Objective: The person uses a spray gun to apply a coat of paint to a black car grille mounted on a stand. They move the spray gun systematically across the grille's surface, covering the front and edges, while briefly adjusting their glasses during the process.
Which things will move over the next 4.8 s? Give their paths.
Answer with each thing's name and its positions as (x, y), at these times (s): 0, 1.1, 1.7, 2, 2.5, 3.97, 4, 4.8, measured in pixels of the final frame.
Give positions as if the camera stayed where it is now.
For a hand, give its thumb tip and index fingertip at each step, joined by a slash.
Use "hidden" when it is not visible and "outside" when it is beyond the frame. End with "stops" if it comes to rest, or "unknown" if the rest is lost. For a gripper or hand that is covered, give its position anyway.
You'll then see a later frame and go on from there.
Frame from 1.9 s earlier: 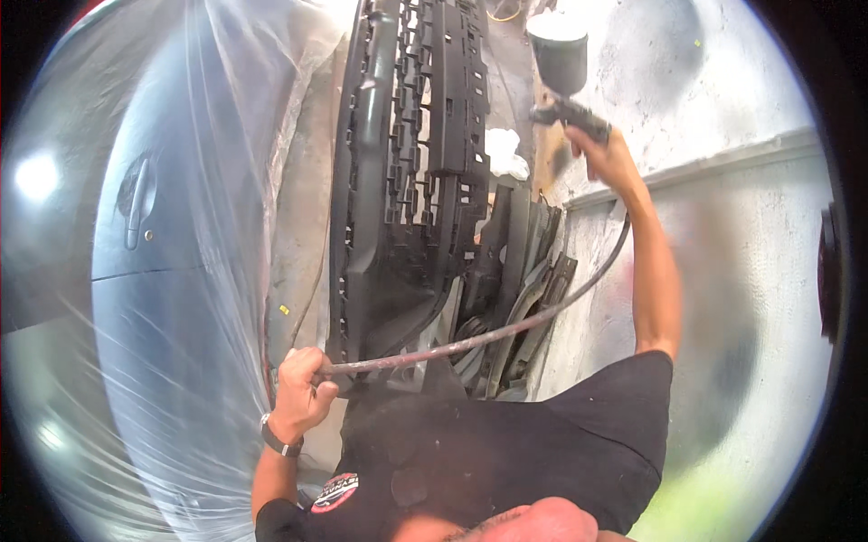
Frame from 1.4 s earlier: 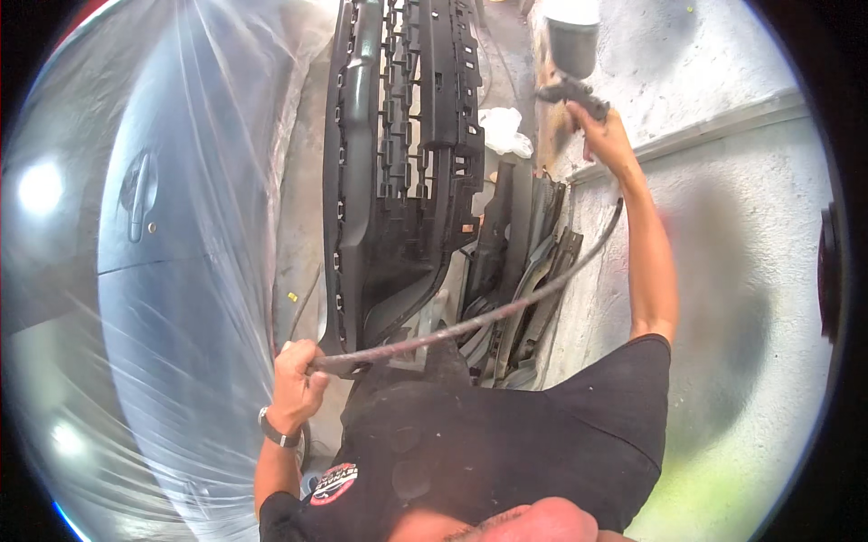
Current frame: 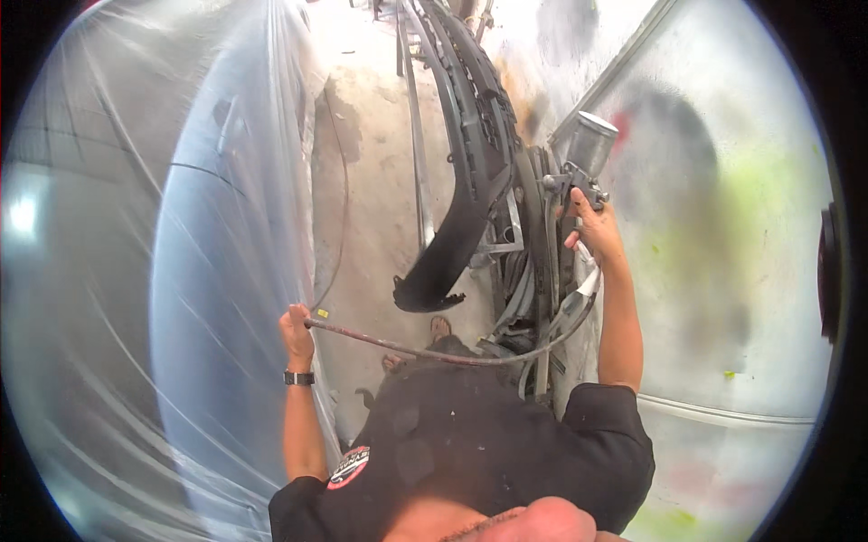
metal paint spray gun with cup: (580, 171) (574, 180) (561, 68) (586, 100) (532, 24) outside outside outside
rubber air hose: (461, 359) (357, 263) (316, 186) (322, 164) (317, 119) outside outside outside
left hand: (290, 304)/(305, 323) (326, 131)/(307, 146) (340, 92)/(325, 102) (352, 81)/(332, 90) (356, 78)/(367, 82) (351, 38)/(365, 47) (352, 30)/(365, 41) outside
right hand: (576, 187)/(567, 198) (569, 183)/(549, 203) (550, 53)/(538, 90) (558, 84)/(548, 115) (501, 6)/(501, 28) outside outside outside

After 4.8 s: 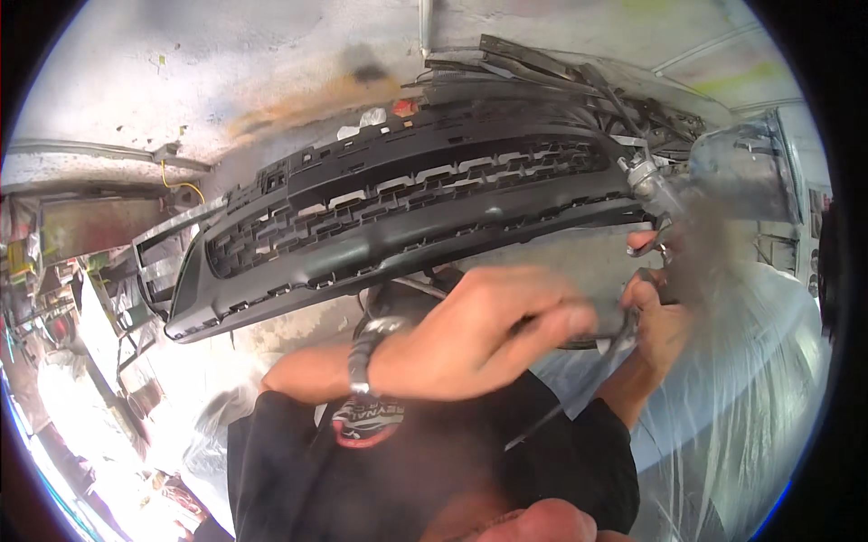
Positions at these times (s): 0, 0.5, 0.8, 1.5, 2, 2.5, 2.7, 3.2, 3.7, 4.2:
metal paint spray gun with cup: (698, 196) (665, 225) (655, 218) (693, 181) (723, 247) (711, 259) (706, 249) (692, 222) (658, 208) (656, 208)
rubber air hose: (427, 287) (565, 347) (557, 347) (571, 325) (521, 301) (537, 338) (537, 342) (542, 337) (407, 298) (540, 367)
black-framed eyeglasses: (604, 350) (576, 301) (617, 295) (573, 304) (568, 330) (513, 371) (517, 397) (711, 439) (520, 388) (405, 454)
left hand: (574, 333)/(575, 327) (576, 287)/(565, 276) (570, 315)/(572, 288) (495, 285)/(495, 268) (467, 347)/(462, 313) (371, 424)/(392, 393) (352, 463)/(347, 456) outside (300, 522)/(309, 496) (271, 529)/(355, 494)
right hand: (630, 280)/(665, 231) (593, 304)/(621, 258) (612, 270)/(616, 248) (666, 239)/(655, 200) (706, 311)/(658, 261) (698, 313)/(664, 255) (697, 296)/(667, 252) (708, 262)/(661, 232) (698, 251)/(648, 223) (687, 263)/(643, 234)

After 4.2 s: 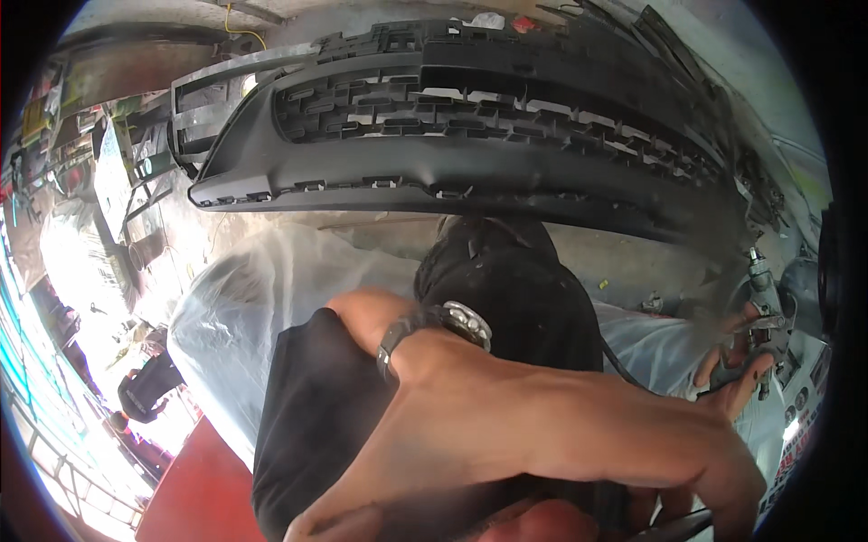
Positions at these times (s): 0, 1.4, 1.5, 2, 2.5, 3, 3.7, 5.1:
metal paint spray gun with cup: (770, 298) (727, 177) (677, 153) (752, 197) (751, 194) (778, 223) (786, 234) (771, 220)
rubber air hose: (617, 369) (618, 338) (613, 305) (621, 341) (682, 311) (679, 329) (683, 322) (666, 323)
left hand: outside (408, 317)/(433, 252) (408, 318)/(433, 251) (410, 312)/(436, 255) (409, 308)/(443, 260) (412, 308)/(446, 261) (398, 305)/(434, 261) unknown
right hand: (768, 360)/(748, 306) (732, 244)/(703, 254) (691, 233)/(661, 239) (756, 239)/(722, 258) (767, 228)/(733, 240) (781, 241)/(757, 256) (780, 237)/(764, 258) (768, 236)/(749, 253)

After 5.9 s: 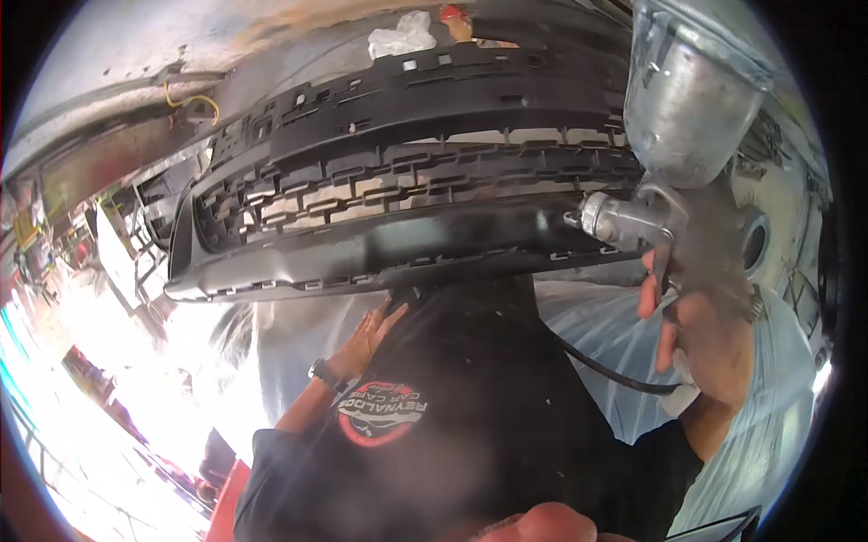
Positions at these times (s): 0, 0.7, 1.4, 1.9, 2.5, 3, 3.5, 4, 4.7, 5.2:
metal paint spray gun with cup: (671, 190) (400, 151) (234, 155) (150, 220) (160, 200) (202, 183) (145, 255) (127, 268) (140, 267) (132, 228)
rubber air hose: (608, 371) (401, 377) (289, 355) (191, 341) (245, 368) (279, 373) (178, 354) (165, 348) (191, 351) (197, 342)
left hand: (374, 346)/(401, 306) (384, 361)/(382, 313) (355, 354)/(358, 316) (349, 360)/(343, 311) (347, 360)/(347, 316) (324, 347)/(323, 318) (254, 326)/(261, 305) (244, 332)/(249, 301) (234, 313)/(247, 298) (241, 328)/(249, 299)
right hand: (692, 284)/(664, 253) (393, 270)/(449, 233) (241, 250)/(289, 220) (140, 283)/(195, 235) (168, 286)/(223, 246) (207, 268)/(270, 236) (146, 309)/(173, 288) (138, 309)/(157, 299) (151, 286)/(182, 288) (144, 247)/(185, 258)

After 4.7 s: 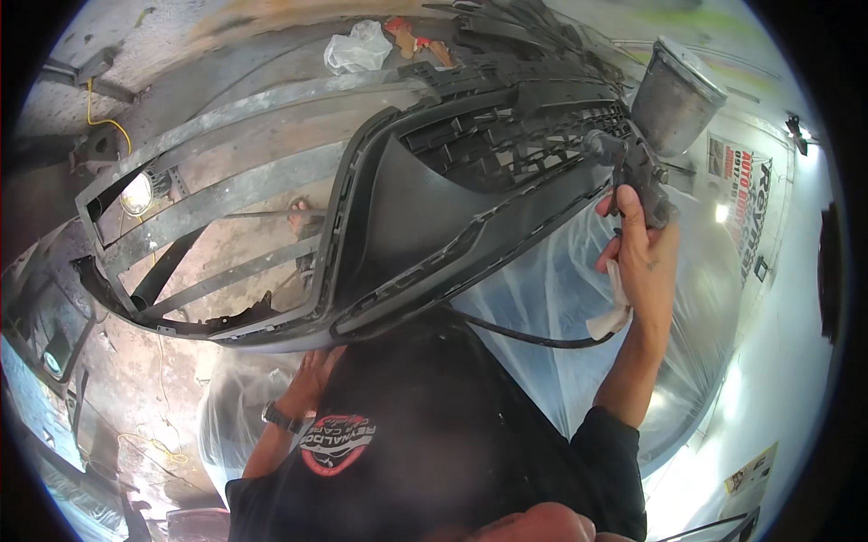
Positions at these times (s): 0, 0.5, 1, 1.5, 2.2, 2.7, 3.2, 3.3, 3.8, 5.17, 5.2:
metal paint spray gun with cup: (647, 152) (647, 113) (617, 73) (641, 120) (630, 166) (577, 166) (493, 214) (494, 157) (403, 234) (617, 186) (616, 184)
rubber air hose: (536, 340) (540, 317) (550, 293) (546, 324) (538, 343) (524, 354) (501, 369) (497, 364) (479, 363) (550, 337) (548, 334)
left hand: (320, 375)/(342, 339) (344, 387)/(339, 341) (339, 385)/(342, 338) (344, 388)/(339, 338) (337, 386)/(350, 336) (348, 394)/(355, 334) (353, 396)/(359, 334) (356, 395)/(357, 333) (360, 394)/(356, 334) (335, 381)/(353, 333) (338, 383)/(353, 333)
right hand: (626, 184)/(613, 191) (625, 137)/(613, 159) (622, 90)/(602, 124) (634, 158)/(617, 173) (633, 230)/(617, 232) (611, 253)/(579, 219) (546, 316)/(524, 255) (547, 257)/(523, 213) (484, 310)/(478, 265) (649, 235)/(623, 226) (647, 240)/(620, 227)

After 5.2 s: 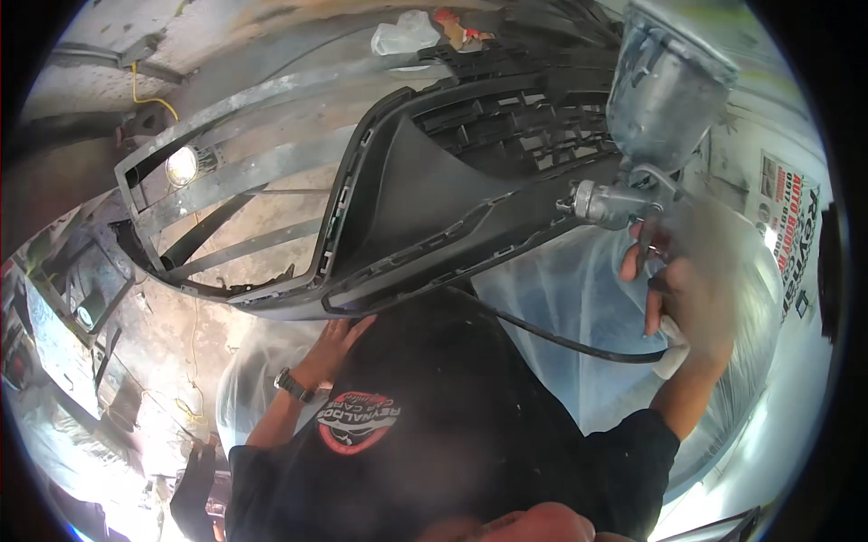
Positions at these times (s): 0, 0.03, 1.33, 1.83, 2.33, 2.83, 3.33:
metal paint spray gun with cup: (644, 176) (643, 173) (528, 309) (736, 277) (636, 293) (733, 266) (711, 214)
rubber air hose: (556, 340) (553, 336) hidden (576, 376) (589, 353) (604, 348) (676, 285)
right hand: (676, 235)/(652, 224) (673, 239)/(648, 225) (565, 442)/(562, 365) (723, 312)/(699, 304) (636, 377)/(627, 333) (727, 298)/(703, 285) (718, 259)/(702, 240)

